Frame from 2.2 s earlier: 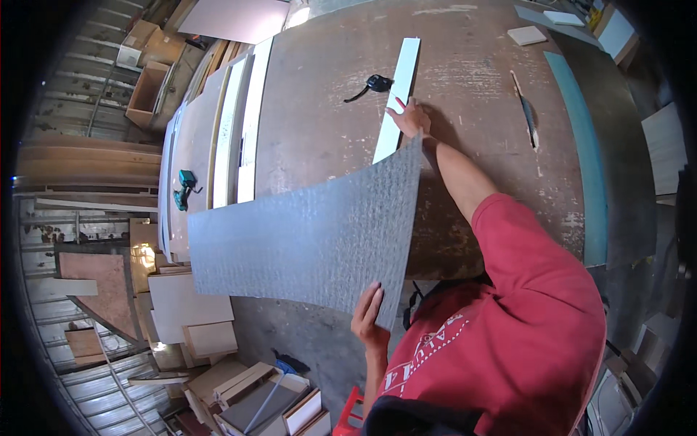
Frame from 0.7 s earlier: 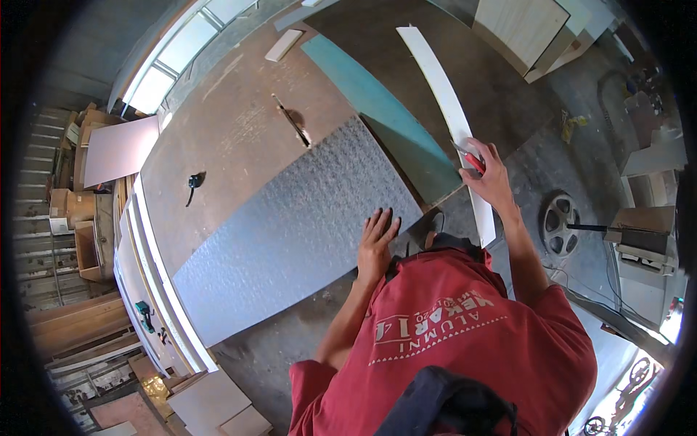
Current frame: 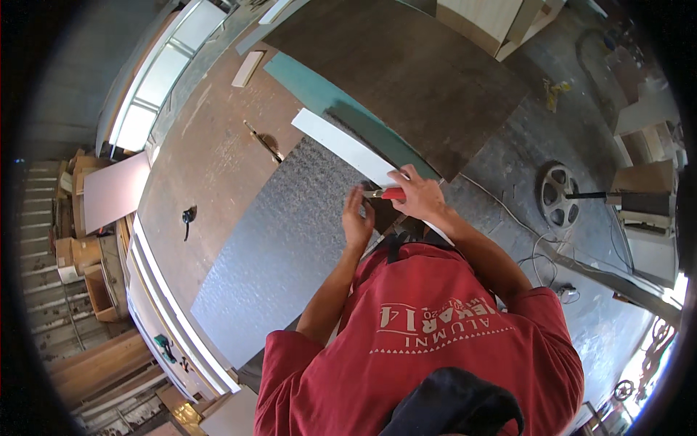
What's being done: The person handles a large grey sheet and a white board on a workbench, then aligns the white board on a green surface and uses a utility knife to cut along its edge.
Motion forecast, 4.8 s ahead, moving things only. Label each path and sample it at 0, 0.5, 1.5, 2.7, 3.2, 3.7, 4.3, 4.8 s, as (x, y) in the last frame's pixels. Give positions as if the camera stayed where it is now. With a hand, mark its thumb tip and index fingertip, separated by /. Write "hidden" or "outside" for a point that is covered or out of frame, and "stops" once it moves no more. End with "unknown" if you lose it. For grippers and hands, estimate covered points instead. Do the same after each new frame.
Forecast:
large grey laminate sheet: (281, 242) (284, 225) (302, 224) stops
long white board: (376, 169) (383, 161) (381, 163) (379, 159) (380, 160) (377, 156) stops
red utility knife: (390, 194) (393, 191) (425, 215) (425, 208) stops
left hand: (372, 207)/(368, 187) (370, 182)/(359, 159) (373, 151)/(354, 132) unknown
right hand: (396, 200)/(393, 174) (401, 195)/(398, 171) (428, 221)/(437, 194) (424, 217)/(432, 188) (424, 218)/(433, 189) (428, 218)/(432, 189) stops

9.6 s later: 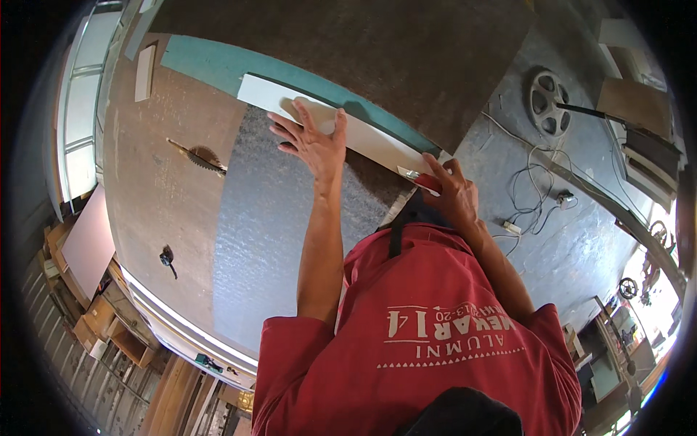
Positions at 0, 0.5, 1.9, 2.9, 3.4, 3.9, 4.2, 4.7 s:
long white board: (351, 130) (350, 132) (334, 130) (350, 135) (356, 140) (358, 138) (348, 129) (344, 134)
red utility knife: (425, 181) (423, 179) (274, 84) (405, 150) (441, 173) (455, 177) (353, 104) (278, 84)
left hand: (345, 114)/(294, 100) (354, 130)/(295, 101) (348, 128)/(296, 103) (353, 137)/(290, 109) (350, 137)/(288, 110) (353, 136)/(290, 110) (351, 131)/(293, 107) (347, 129)/(298, 103)
right hand: (427, 191)/(428, 155) (427, 192)/(428, 156) (286, 101)/(295, 90) (416, 167)/(422, 158) (449, 189)/(455, 181) (460, 194)/(468, 185) (362, 123)/(372, 113) (287, 100)/(298, 89)

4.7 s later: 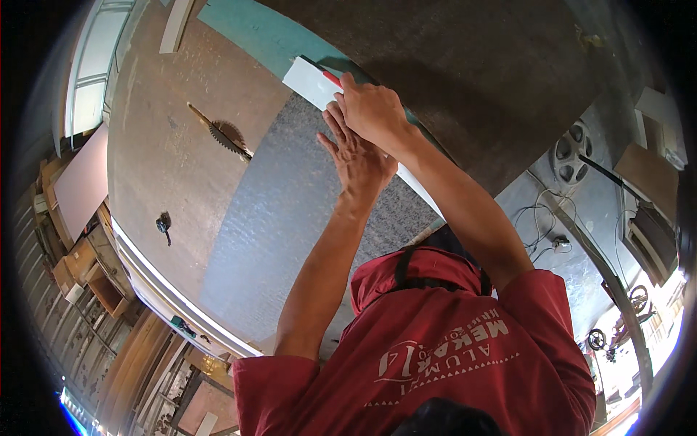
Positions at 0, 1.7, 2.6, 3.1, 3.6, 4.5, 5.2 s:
red utility knife: (332, 78) (475, 218) (340, 81) (333, 81) (402, 135) (490, 214) (337, 80)
right hand: (339, 99)/(353, 90) (477, 233)/(485, 228) (349, 99)/(361, 91) (339, 99)/(352, 92) (411, 156)/(419, 146) (485, 228)/(493, 219) (342, 97)/(357, 92)

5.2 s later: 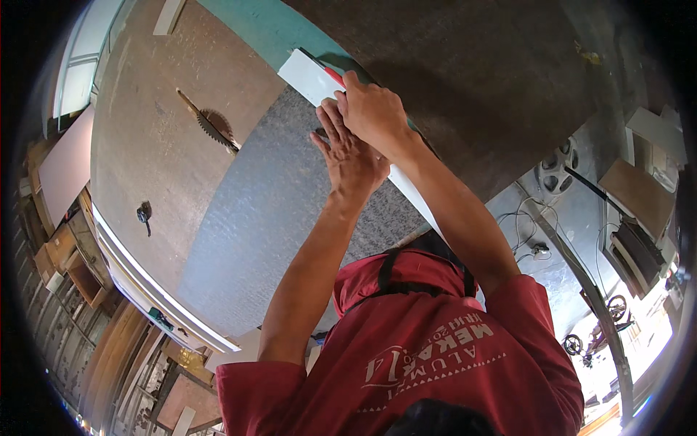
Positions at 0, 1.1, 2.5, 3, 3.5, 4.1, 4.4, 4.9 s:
red utility knife: (334, 76) (333, 74) (454, 216) (466, 230) (367, 95) (332, 73) (372, 113) (429, 177)
right hand: (338, 94)/(354, 89) (338, 91)/(353, 85) (458, 234)/(467, 228) (468, 248)/(477, 240) (375, 119)/(387, 110) (339, 94)/(353, 88) (377, 131)/(388, 122) (433, 200)/(441, 189)

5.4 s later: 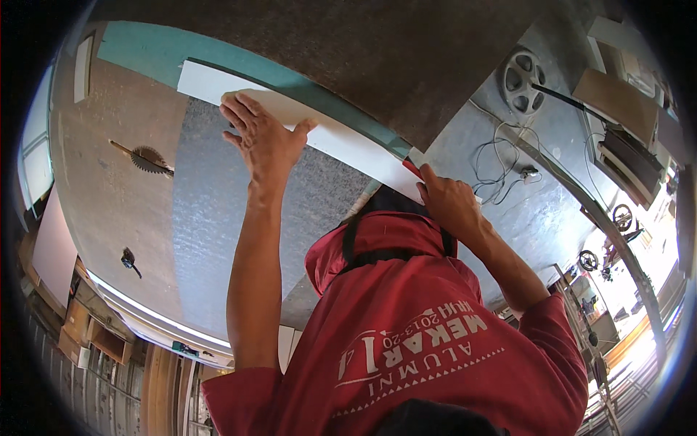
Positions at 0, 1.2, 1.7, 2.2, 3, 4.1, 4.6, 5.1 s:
long white board: (319, 128) (298, 120) (302, 120) (314, 123) hidden hidden (318, 129) (320, 128)
red utility knife: (412, 168) (220, 72) (287, 96) (365, 137) (418, 172) (341, 125) (404, 164) (430, 178)
right hand: (420, 186)/(427, 176) (230, 90)/(244, 76) (303, 114)/(311, 100) (376, 157)/(384, 144) (426, 190)/(433, 180) (356, 146)/(363, 132) (413, 180)/(420, 170) (431, 194)/(441, 185)

